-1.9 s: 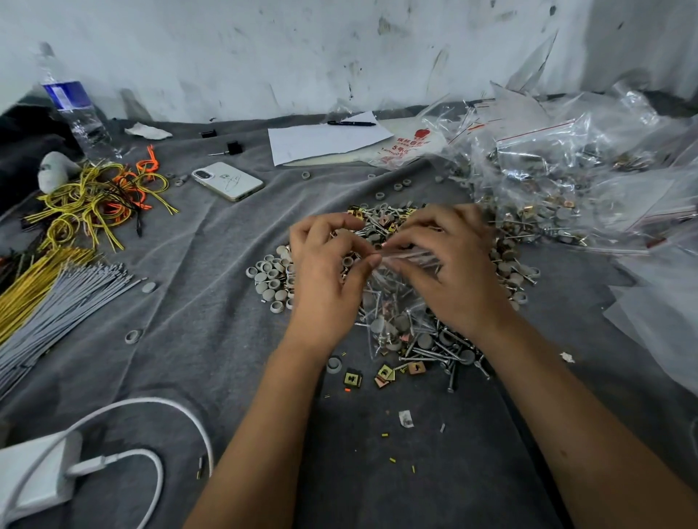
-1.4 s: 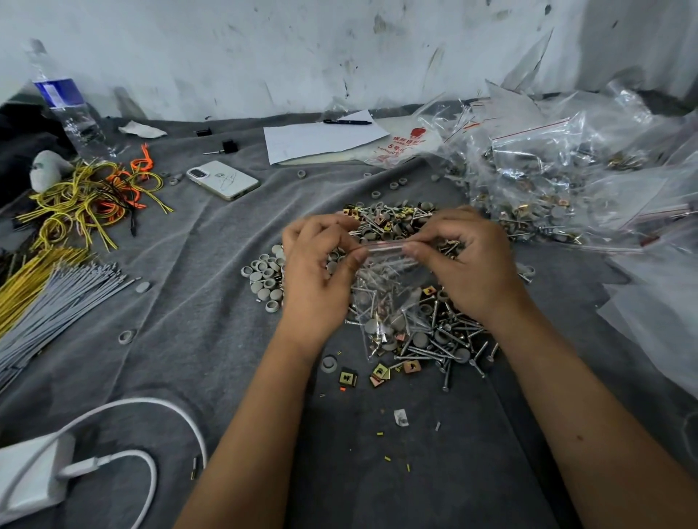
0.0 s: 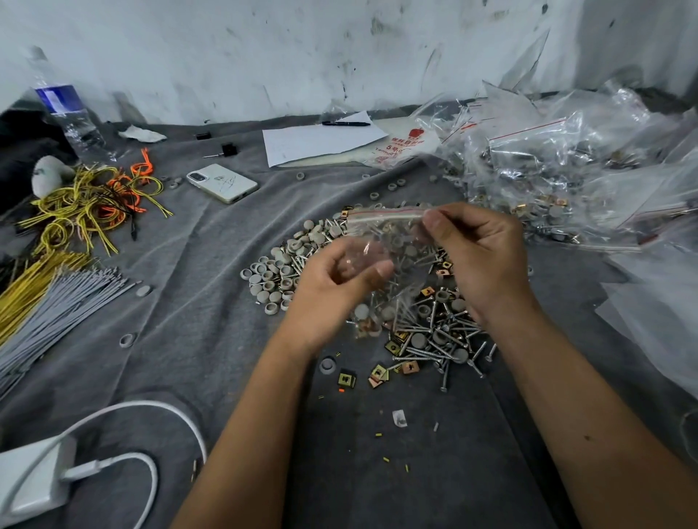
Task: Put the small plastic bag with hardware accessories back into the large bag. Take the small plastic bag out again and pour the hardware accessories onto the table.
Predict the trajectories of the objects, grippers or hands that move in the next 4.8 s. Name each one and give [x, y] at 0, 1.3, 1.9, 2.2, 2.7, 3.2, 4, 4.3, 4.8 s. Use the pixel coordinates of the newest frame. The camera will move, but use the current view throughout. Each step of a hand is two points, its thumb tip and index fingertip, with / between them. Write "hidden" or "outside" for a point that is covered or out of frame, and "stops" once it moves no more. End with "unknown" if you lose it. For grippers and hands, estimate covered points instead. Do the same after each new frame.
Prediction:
small clear zip bag filled with hardware: [387, 267] [524, 152] [532, 178] [545, 184] [580, 192] stops
small clear zip bag with red seal line: hidden hidden [677, 256] [677, 245] [618, 192] [582, 197] [669, 245] [656, 219] [356, 238]
left hand: [385, 264]/[382, 255] [500, 166]/[494, 152] [550, 220]/[555, 204] [571, 235]/[572, 206] [580, 196]/[600, 178] [555, 180]/[561, 186] [626, 249]/[625, 235] [639, 195]/[644, 209] [335, 229]/[336, 231]
right hand: [427, 211]/[422, 209] [541, 154]/[551, 163] [613, 239]/[630, 234] outside [666, 156]/[653, 143] [611, 180]/[600, 197] outside outside/[685, 156] [385, 233]/[382, 241]

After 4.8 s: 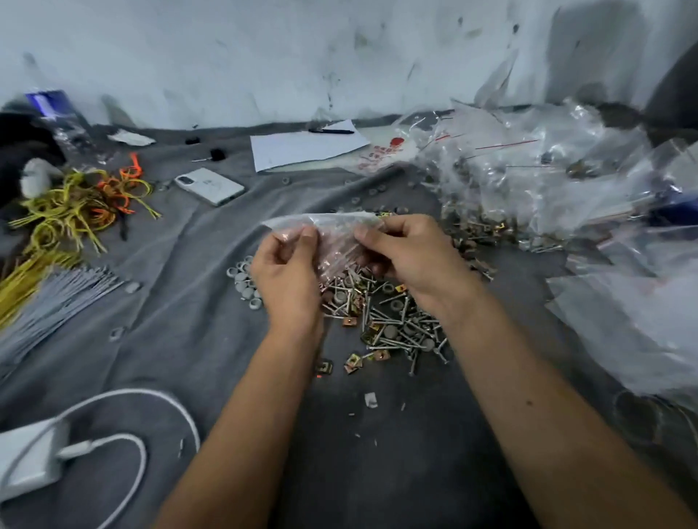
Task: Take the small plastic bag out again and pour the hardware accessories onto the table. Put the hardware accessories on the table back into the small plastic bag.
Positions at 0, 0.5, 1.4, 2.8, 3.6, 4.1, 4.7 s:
small clear zip bag with red seal line: [330, 240] [344, 260] [349, 245] [337, 244] [326, 252] stops
left hand: [312, 232]/[313, 234] [367, 254]/[343, 249] [366, 257]/[355, 266] [324, 262]/[319, 274] [323, 267]/[320, 273] [338, 258]/[337, 269] [324, 253]/[326, 264]
right hand: [357, 235]/[354, 243] [348, 230]/[362, 255] [367, 249]/[359, 256] [375, 260]/[384, 264] [355, 282]/[359, 279] [350, 272]/[354, 261] [350, 270]/[340, 259]

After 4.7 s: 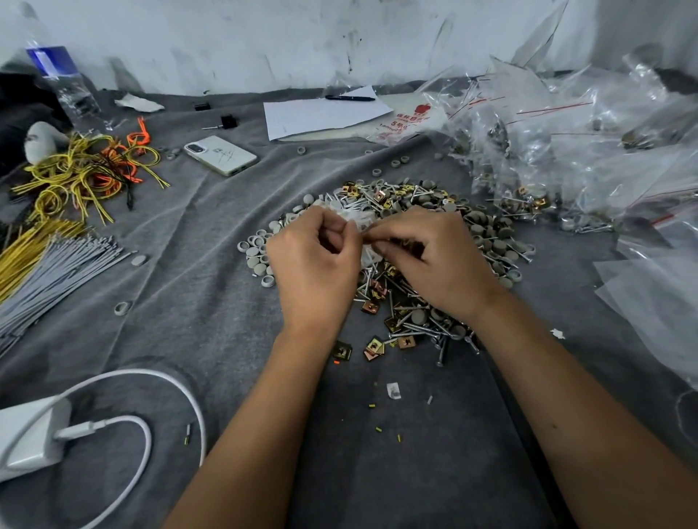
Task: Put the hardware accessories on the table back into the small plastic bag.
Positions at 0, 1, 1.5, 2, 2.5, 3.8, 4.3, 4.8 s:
left hand: [348, 224]/[349, 236] [339, 227]/[343, 236] [350, 226]/[352, 235] [365, 224]/[361, 234] [342, 215]/[343, 222] [364, 231]/[362, 241] [350, 221]/[352, 232] [343, 225]/[347, 233]
right hand: [376, 244]/[365, 231] [383, 273]/[390, 260] [386, 240]/[374, 233] [380, 245]/[385, 233] [380, 232]/[387, 229] [382, 237]/[383, 228] [371, 242]/[375, 228] [388, 273]/[417, 267]

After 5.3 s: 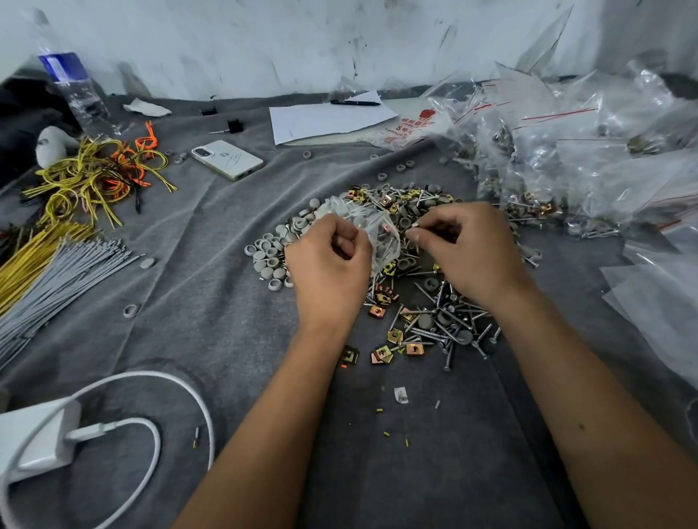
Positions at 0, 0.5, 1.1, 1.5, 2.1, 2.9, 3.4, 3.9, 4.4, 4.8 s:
left hand: [358, 237]/[363, 243] [371, 236]/[372, 245] [357, 230]/[359, 238] [360, 233]/[361, 241] [362, 232]/[363, 241] [348, 225]/[354, 231] [363, 232]/[362, 240] [359, 230]/[363, 237] [357, 226]/[360, 233] [348, 219]/[351, 226]
right hand: [408, 232]/[410, 226] [387, 247]/[399, 240] [401, 251]/[422, 256] [405, 285]/[414, 281] [405, 219]/[401, 208] [398, 256]/[404, 247] [384, 251]/[394, 241] [398, 246]/[406, 241] [418, 327]/[410, 312] [406, 239]/[405, 238]

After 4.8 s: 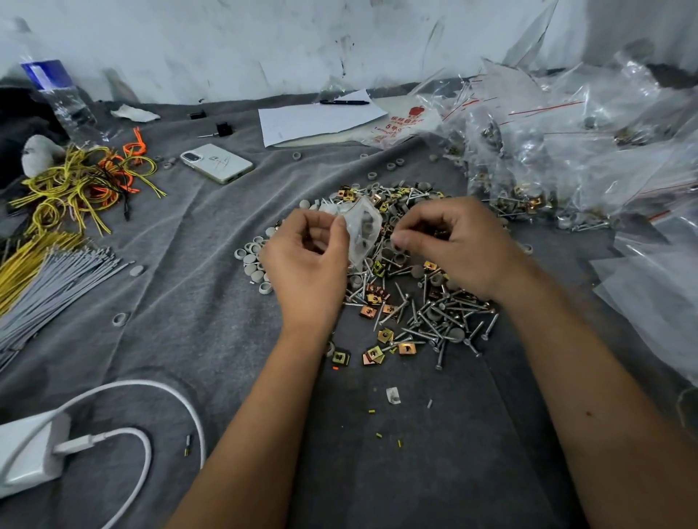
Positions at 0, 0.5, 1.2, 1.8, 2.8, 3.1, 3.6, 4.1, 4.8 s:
small clear zip bag with red seal line: [357, 226] [358, 222] [372, 250] [363, 235] [367, 243] [369, 246] [364, 238] [370, 249] [371, 247]
left hand: [336, 220]/[339, 227] [365, 226]/[362, 235] [357, 241]/[360, 249] [361, 234]/[362, 245] [346, 233]/[354, 238] [349, 233]/[355, 239] [357, 232]/[360, 239] [351, 233]/[358, 240] [352, 229]/[354, 236]
right hand: [395, 238]/[393, 237] [389, 251]/[367, 231] [400, 258]/[423, 260] [379, 263]/[377, 253] [391, 258]/[395, 246] [389, 231]/[392, 220] [370, 270]/[359, 255] [410, 230]/[413, 223] [400, 231]/[401, 222]

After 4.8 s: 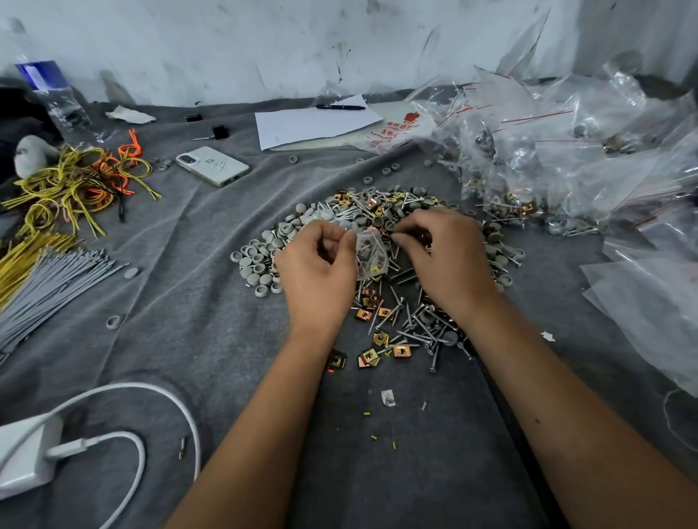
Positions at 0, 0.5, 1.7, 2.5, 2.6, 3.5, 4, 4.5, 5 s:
small clear zip bag with red seal line: [366, 251] [357, 243] [346, 242] [360, 245] [360, 245] [338, 238] [340, 238] [347, 240] [359, 248]
left hand: [348, 232]/[350, 239] [350, 231]/[352, 235] [316, 220]/[321, 230] [348, 229]/[351, 234] [346, 229]/[349, 234] [305, 220]/[311, 229] [309, 220]/[313, 229] [319, 223]/[324, 230] [344, 227]/[348, 233]
right hand: [396, 235]/[397, 226] [361, 278]/[355, 269] [371, 295]/[369, 294] [370, 271]/[363, 255] [370, 260]/[367, 247] [361, 287]/[361, 288] [366, 299]/[362, 295] [376, 252]/[373, 246] [378, 249]/[362, 233]

